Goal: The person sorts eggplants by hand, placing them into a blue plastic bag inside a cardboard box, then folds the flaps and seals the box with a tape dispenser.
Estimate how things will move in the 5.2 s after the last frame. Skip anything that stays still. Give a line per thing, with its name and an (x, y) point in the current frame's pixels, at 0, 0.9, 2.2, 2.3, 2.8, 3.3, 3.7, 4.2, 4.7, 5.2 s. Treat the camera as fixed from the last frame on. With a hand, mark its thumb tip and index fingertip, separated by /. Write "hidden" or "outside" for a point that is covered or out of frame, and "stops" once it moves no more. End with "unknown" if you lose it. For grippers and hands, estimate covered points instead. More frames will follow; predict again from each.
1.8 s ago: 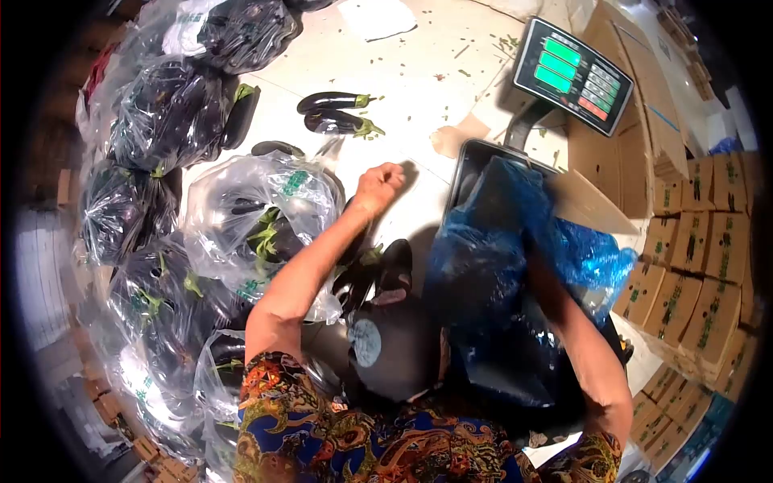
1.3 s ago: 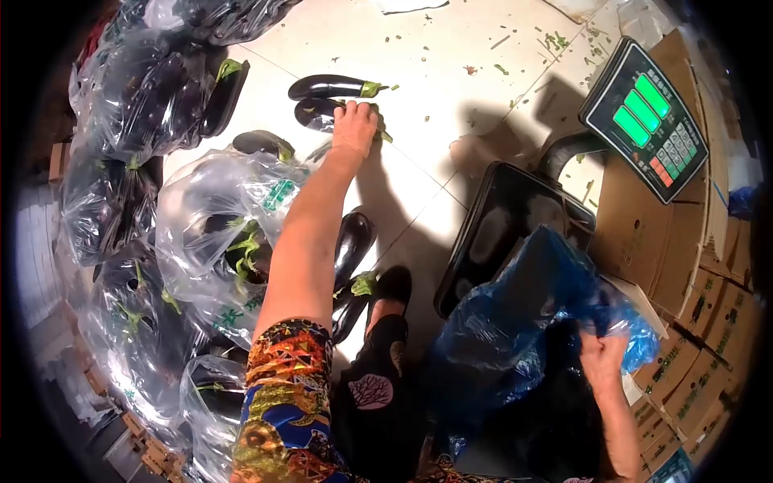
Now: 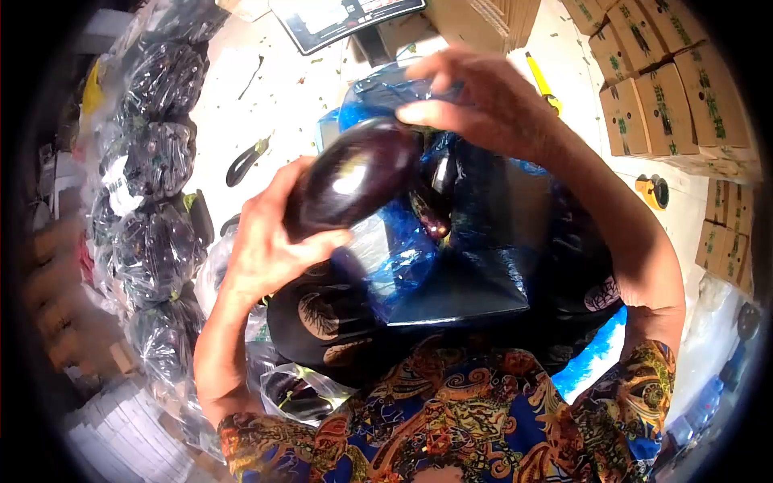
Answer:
blue plastic bag: (435, 211) (425, 187) (410, 228) (410, 228) (413, 197) (448, 164) (450, 161) (426, 156) (398, 171) (398, 171)
curved eggplant: (354, 176) (469, 172) (314, 125) (312, 134) (353, 168) (369, 179) stops
scarred eggplant: (236, 223) (236, 223) (236, 223) (236, 223) (236, 223) (230, 228) (233, 228) (213, 178) (207, 207) (227, 212)
left hand: (350, 237)/(321, 165) (477, 211)/(461, 172) (227, 144)/(266, 128) (210, 159)/(243, 134) (290, 170)/(300, 164) (244, 218)/(242, 216) (240, 228)/(243, 223) (195, 187)/(195, 183) (165, 200)/(194, 156) (166, 192)/(223, 142)
right hand: (416, 122)/(424, 78) outside/(465, 8) (297, 207)/(278, 146) (317, 215)/(278, 144) (406, 103)/(402, 96) (369, 38)/(375, 41) (365, 48)/(370, 49) outside (286, 200)/(270, 177) (399, 172)/(391, 159)

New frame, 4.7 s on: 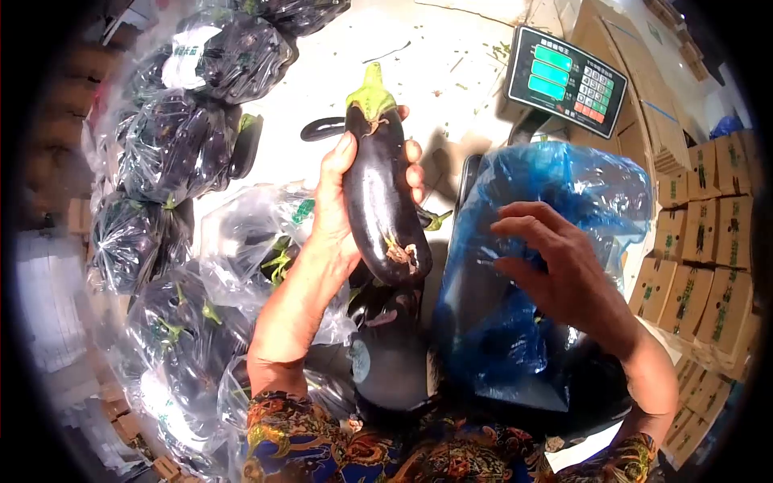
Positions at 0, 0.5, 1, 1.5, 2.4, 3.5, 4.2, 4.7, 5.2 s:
blue plastic bag: (537, 266) (537, 266) (537, 266) (532, 260) (514, 202) (560, 280) (538, 276) (535, 280) (567, 295)
scarred eggplant: (383, 187) (434, 227) (442, 225) (397, 203) (387, 189) hidden hidden hidden hidden
slender eggplant: (326, 128) (326, 128) (326, 128) (326, 128) (332, 135) (527, 268) (534, 294) (520, 303) (518, 298)
left hand: (338, 134)/(402, 114) (404, 146)/(473, 145) (391, 137)/(494, 146) (401, 169)/(396, 170) (347, 135)/(349, 122) (595, 279)/(538, 164) (554, 300)/(548, 263) (540, 307)/(539, 255) (538, 297)/(541, 260)
right hand: (507, 264)/(507, 230) (573, 288)/(573, 274) (571, 279)/(571, 258) (607, 198)/(615, 168) (556, 121)/(554, 124) (592, 224)/(628, 193) (639, 242)/(629, 241) (562, 302)/(562, 287) (634, 254)/(624, 270)

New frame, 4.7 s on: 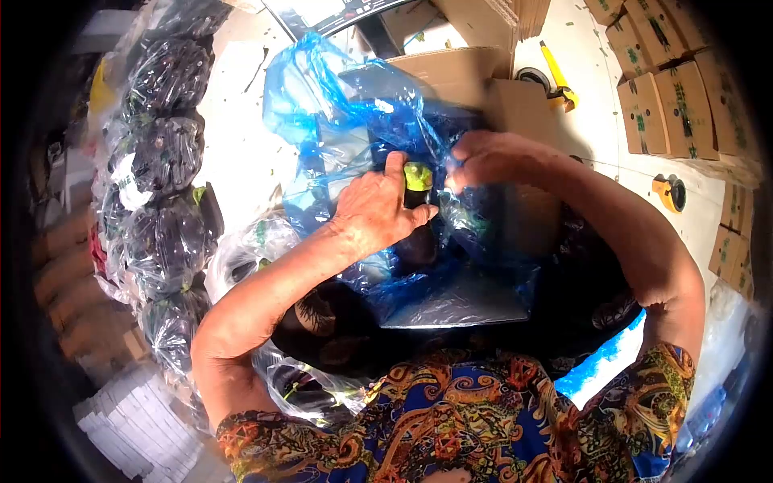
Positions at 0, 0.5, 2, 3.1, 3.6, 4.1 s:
blue plastic bag: (399, 187) (430, 184) (469, 145) (475, 157) (471, 169) (473, 165)
slender eggplant: (417, 215) (421, 210) (441, 207) (441, 207) (426, 202) (460, 146)
left hand: (429, 210)/(398, 159) (429, 200)/(412, 160) (454, 145)/(456, 121) (426, 108)/(417, 107) (414, 138)/(412, 126) (456, 78)/(442, 77)
right hand: (452, 191)/(463, 173) (516, 81)/(523, 107) (574, 63)/(571, 84) (588, 64)/(581, 78) (588, 63)/(581, 82) (590, 58)/(581, 74)

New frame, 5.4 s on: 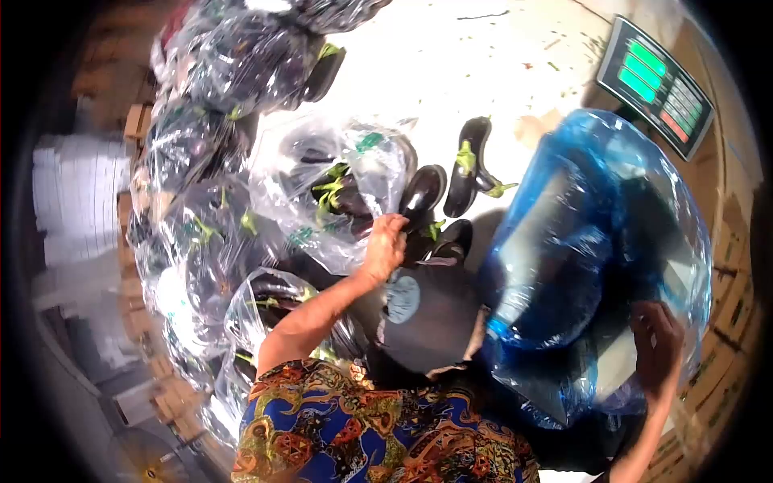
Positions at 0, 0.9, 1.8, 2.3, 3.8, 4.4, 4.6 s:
blue plastic bag: (592, 266) (590, 256) (590, 266) (590, 265) (573, 260) stops
clear plastic bag of eggplants: (332, 187) (330, 195) (337, 205) (336, 207) (305, 213) (322, 200) (314, 192)
plump glossy eggplant: (423, 239) (423, 239) (423, 239) (423, 239) (388, 212) (450, 194) (428, 193)
left hand: (401, 236)/(404, 220) (353, 213)/(358, 178) (394, 287)/(379, 274) (406, 291)/(400, 289) (365, 262)/(378, 228) (391, 262)/(387, 241) (393, 235)/(369, 195)
right hand: (641, 322)/(640, 310) (593, 298)/(588, 288) (584, 329)/(575, 319) (581, 339)/(573, 316) (564, 293)/(558, 287) (439, 174)/(435, 171) (423, 168)/(411, 168)

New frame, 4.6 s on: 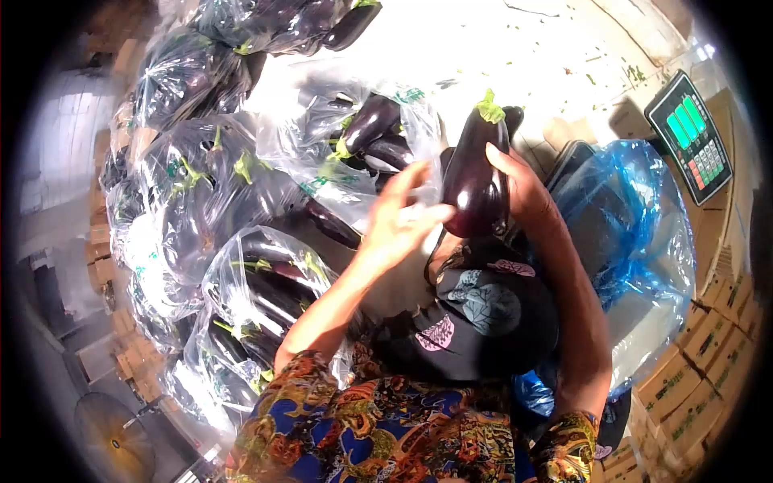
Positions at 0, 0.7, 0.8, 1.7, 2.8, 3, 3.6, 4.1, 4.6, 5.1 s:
blue plastic bag: (622, 260) (622, 260) (622, 260) (622, 260) (612, 238) (614, 228) (606, 220) stops
clear plastic bag of eggplants: (356, 145) (352, 149) (356, 149) (356, 149) (356, 149) (356, 149) (356, 149) (356, 149) (358, 131) (582, 243)
long dark eggplant: (332, 225) (332, 225) (332, 225) (388, 244) stops
oval eggplant: hidden hidden hidden hidden (433, 115) (465, 94) (481, 109) stops
glossy purple eggplant: (368, 124) (368, 124) (368, 124) (368, 124) (368, 124) (368, 124) (371, 119) (449, 114) (452, 127) (452, 127)
left hand: (443, 211)/(421, 161) (350, 222)/(357, 221) (361, 273)/(367, 269) (405, 247)/(410, 228) (450, 123)/(432, 82) (487, 115)/(502, 95) (365, 147)/(349, 122) (450, 139)/(434, 132) (351, 147)/(349, 143) (380, 158)/(379, 136)
right hand: (491, 147)/(472, 144) (505, 221)/(500, 206) (527, 240)/(518, 223) (626, 321)/(630, 303) (565, 263)/(563, 251) (562, 260)/(560, 247) (557, 254)/(552, 241) (553, 249)/(548, 236) stops

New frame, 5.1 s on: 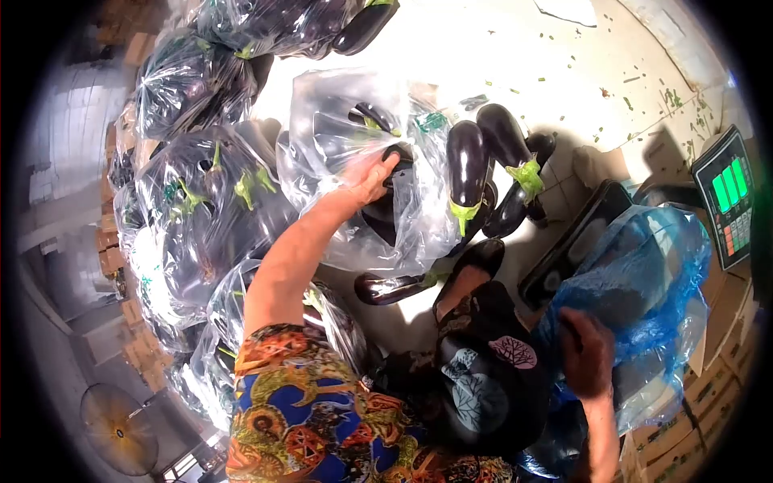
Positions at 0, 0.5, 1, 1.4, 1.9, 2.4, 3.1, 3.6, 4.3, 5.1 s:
blue plastic bag: (628, 326) (628, 357) (653, 441) (639, 443) (625, 413) (651, 479) outside outside (645, 422) (618, 350)
clear plastic bag of eggplants: (362, 169) (362, 169) (362, 169) (362, 169) (362, 169) (362, 169) (362, 169) (362, 169) (387, 181) (381, 174)
large streaked eggplant: (389, 167) (395, 158) (687, 362) (619, 414) (592, 406) (601, 416) (625, 368) (623, 366) hidden hidden
left hand: (391, 187)/(391, 161) (356, 200)/(419, 178) (666, 457)/(673, 343) (633, 445)/(619, 404) (600, 442)/(605, 374) (593, 415)/(633, 416) (626, 387)/(613, 366) (606, 392)/(632, 349) (391, 205)/(388, 193) (343, 152)/(337, 133)
right hand: (569, 327)/(564, 314) (608, 352)/(608, 339) (686, 378)/(711, 374) (680, 381)/(696, 381) (668, 367)/(669, 368) unknown

